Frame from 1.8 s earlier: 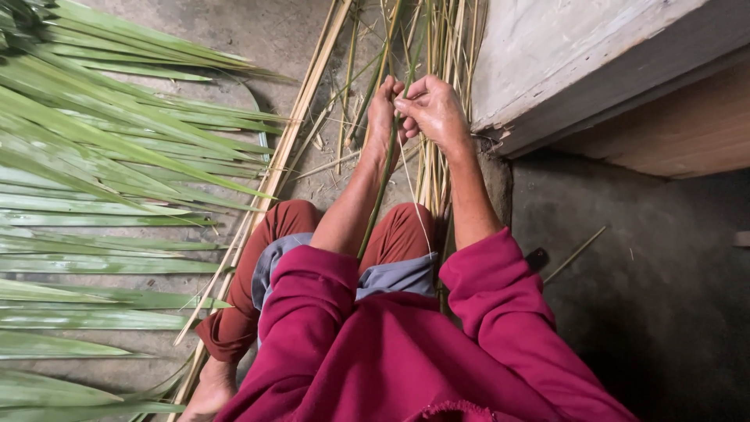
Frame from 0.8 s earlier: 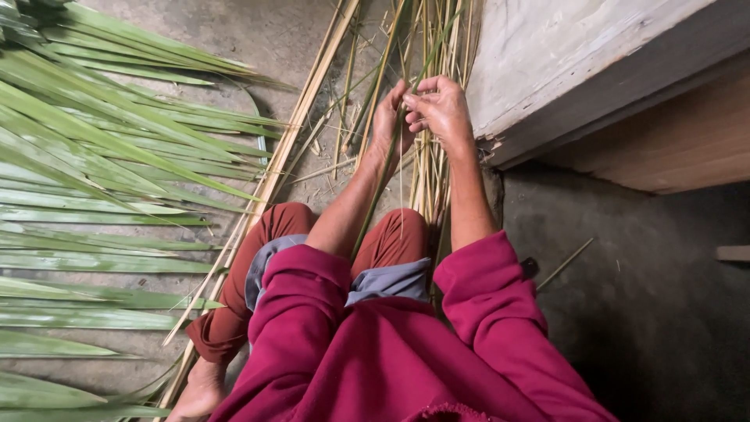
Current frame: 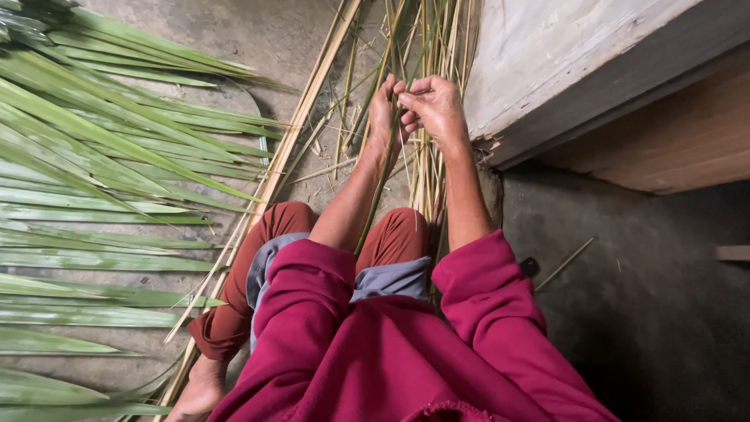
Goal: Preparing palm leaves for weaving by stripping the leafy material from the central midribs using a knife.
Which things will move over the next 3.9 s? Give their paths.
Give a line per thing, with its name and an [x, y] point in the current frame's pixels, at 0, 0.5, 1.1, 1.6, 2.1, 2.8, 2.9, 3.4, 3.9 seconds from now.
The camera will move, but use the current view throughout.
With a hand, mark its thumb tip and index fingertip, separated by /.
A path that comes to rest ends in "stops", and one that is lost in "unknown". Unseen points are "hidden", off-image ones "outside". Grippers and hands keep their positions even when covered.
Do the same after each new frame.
left hand: [389, 76]/[394, 92] [396, 67]/[405, 80] [392, 75]/[399, 95] [389, 78]/[400, 86] [385, 78]/[394, 87] [393, 78]/[399, 94] [392, 79]/[398, 97] [387, 83]/[397, 94] [385, 80]/[394, 87]
right hand: [403, 98]/[411, 90] [405, 95]/[410, 88] [406, 85]/[409, 81] [408, 82]/[411, 78] [404, 94]/[409, 87] stops

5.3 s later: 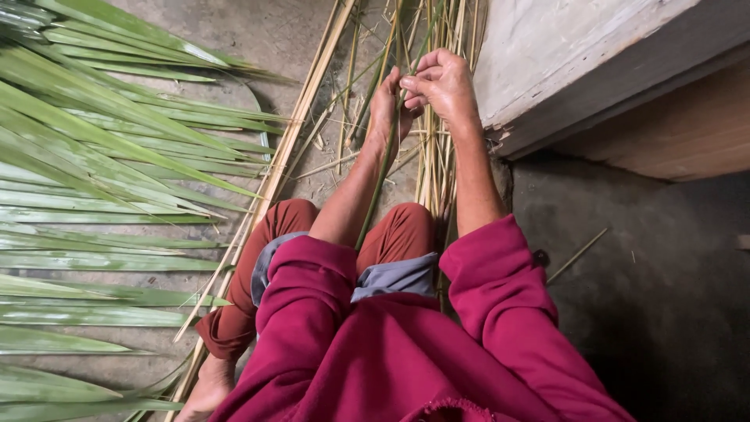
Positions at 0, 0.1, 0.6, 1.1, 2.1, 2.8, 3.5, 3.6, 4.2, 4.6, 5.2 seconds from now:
left hand: [393, 69]/[409, 75] [393, 71]/[404, 82] [389, 73]/[401, 81] [387, 68]/[400, 74] [399, 53]/[419, 61] [391, 60]/[403, 67] [384, 59]/[394, 69] [380, 59]/[389, 70] [407, 53]/[418, 65] [397, 64]/[407, 68] [398, 62]/[406, 72]
right hand: [407, 79]/[416, 70] [409, 79]/[418, 71] [403, 96]/[410, 90] [405, 89]/[410, 80] [413, 72]/[418, 60] [409, 84]/[414, 72] [407, 91]/[412, 78] [409, 87]/[415, 76] [417, 71]/[423, 62] [417, 72]/[424, 60] [415, 82]/[423, 73]

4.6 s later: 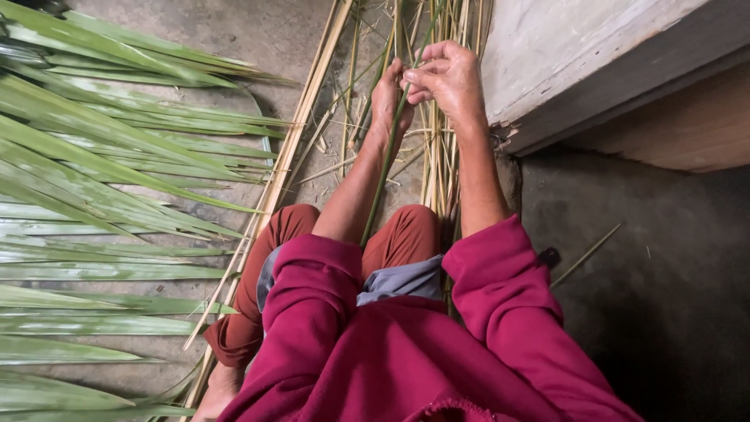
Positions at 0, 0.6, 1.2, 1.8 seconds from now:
left hand: [393, 62]/[403, 66] [394, 60]/[403, 70] [403, 44]/[416, 56] [394, 61]/[408, 75]
right hand: [412, 71]/[418, 58] [410, 82]/[417, 71] stops

